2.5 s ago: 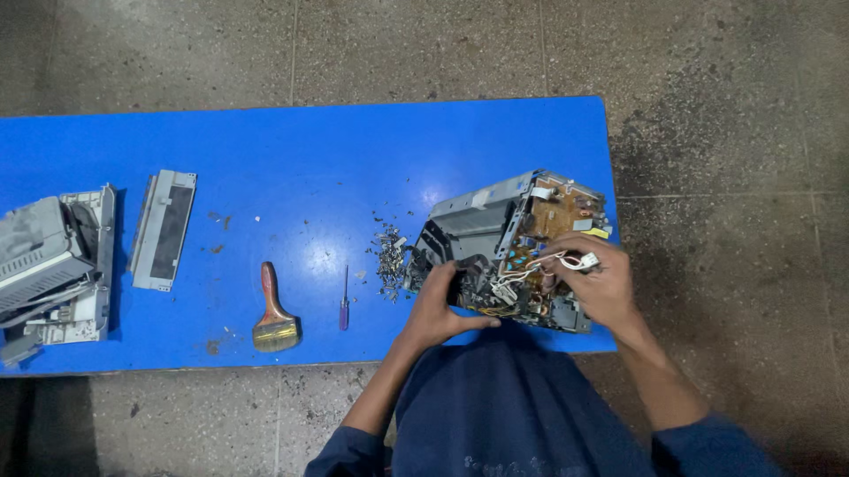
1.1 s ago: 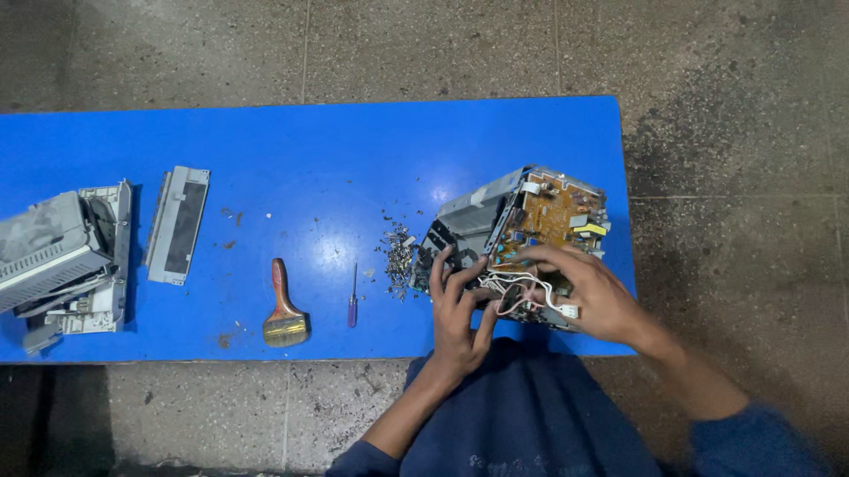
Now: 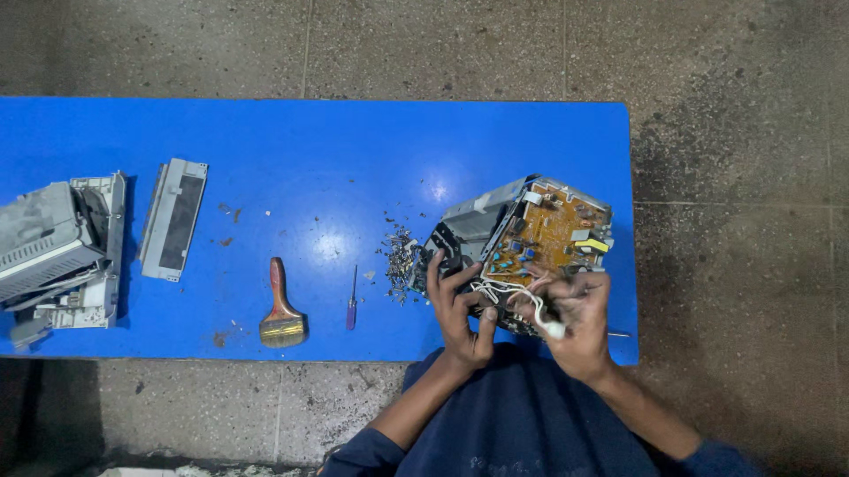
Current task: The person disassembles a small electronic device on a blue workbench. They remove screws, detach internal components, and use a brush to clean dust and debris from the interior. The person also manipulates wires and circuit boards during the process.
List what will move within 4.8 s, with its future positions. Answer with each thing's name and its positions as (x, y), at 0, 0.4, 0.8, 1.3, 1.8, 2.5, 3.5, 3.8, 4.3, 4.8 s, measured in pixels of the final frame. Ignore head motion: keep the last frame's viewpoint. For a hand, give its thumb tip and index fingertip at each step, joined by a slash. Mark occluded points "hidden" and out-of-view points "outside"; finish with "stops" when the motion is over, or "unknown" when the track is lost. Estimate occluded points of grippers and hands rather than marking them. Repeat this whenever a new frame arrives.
printer chassis with circuit board and wires: (523, 254) (522, 256) (526, 258) (528, 260) (528, 259) (524, 260) (529, 264) (528, 272) (524, 281) (531, 276)
left hand: (492, 305)/(483, 301) (499, 308)/(491, 302) (499, 310)/(492, 304) (480, 299)/(474, 293) (477, 292)/(469, 288) (477, 294)/(469, 286) (492, 303)/(482, 299) (494, 307)/(485, 299) (504, 313)/(490, 289) (499, 318)/(493, 313)
right hand: (522, 308)/(560, 288) (535, 320)/(556, 268) (531, 320)/(527, 275) (510, 308)/(536, 275) (515, 317)/(515, 271) (499, 301)/(516, 263) (518, 321)/(527, 296) (508, 313)/(500, 286) (511, 304)/(502, 277) (526, 346)/(555, 287)

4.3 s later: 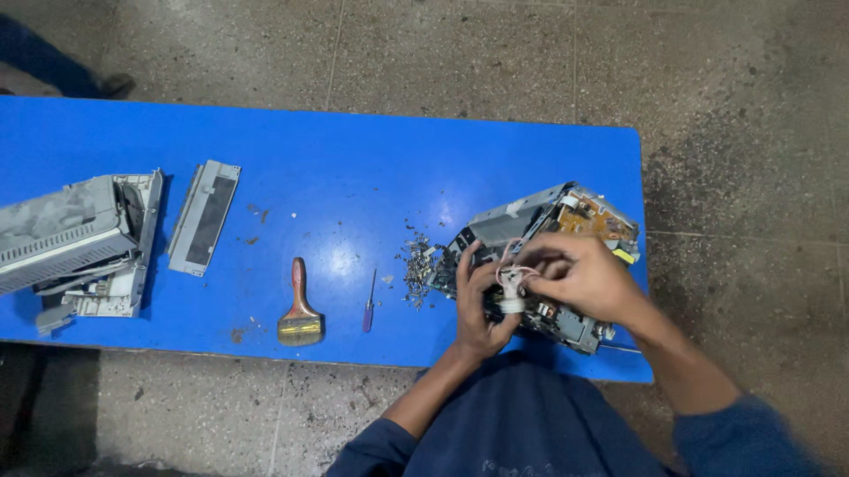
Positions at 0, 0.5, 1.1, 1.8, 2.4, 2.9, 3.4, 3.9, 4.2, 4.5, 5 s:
printer chassis with circuit board and wires: (539, 262) (545, 259) (549, 255) (555, 249) (553, 245) (557, 241) (553, 238) (552, 234) (551, 235) (543, 237) (544, 242)
left hand: (519, 294)/(506, 271) (513, 299)/(507, 296) (492, 298)/(484, 266) (524, 309)/(514, 263) (527, 309)/(523, 262) (526, 307)/(523, 269) (530, 308)/(517, 288) (532, 307)/(514, 285) (530, 305)/(517, 284) (531, 308)/(524, 285) (536, 312)/(534, 287)
right hand: (526, 283)/(519, 257) (539, 324)/(569, 267) (536, 322)/(555, 288) (557, 312)/(582, 286) (535, 307)/(563, 282) (533, 298)/(565, 291) (539, 301)/(568, 291) (567, 296)/(572, 286) (557, 296)/(564, 281) (556, 312)/(570, 289) (570, 321)/(582, 301)

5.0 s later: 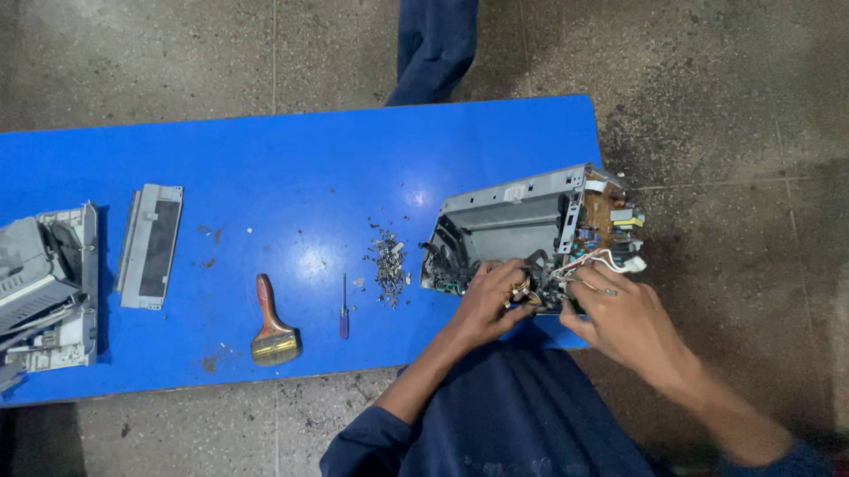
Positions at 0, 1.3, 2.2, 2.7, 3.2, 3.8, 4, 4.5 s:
left hand: (532, 310)/(527, 285) (535, 309)/(523, 288) (529, 310)/(511, 259) (560, 282)/(529, 231) (567, 252)/(532, 210) (580, 237)/(540, 190) (574, 231)/(538, 193) (575, 227)/(537, 195)
right hand: (568, 316)/(577, 295) (576, 302)/(565, 283) (537, 307)/(555, 290) (563, 273)/(592, 245) (579, 242)/(601, 211) (583, 216)/(596, 196) (582, 214)/(595, 193) (575, 201)/(612, 211)

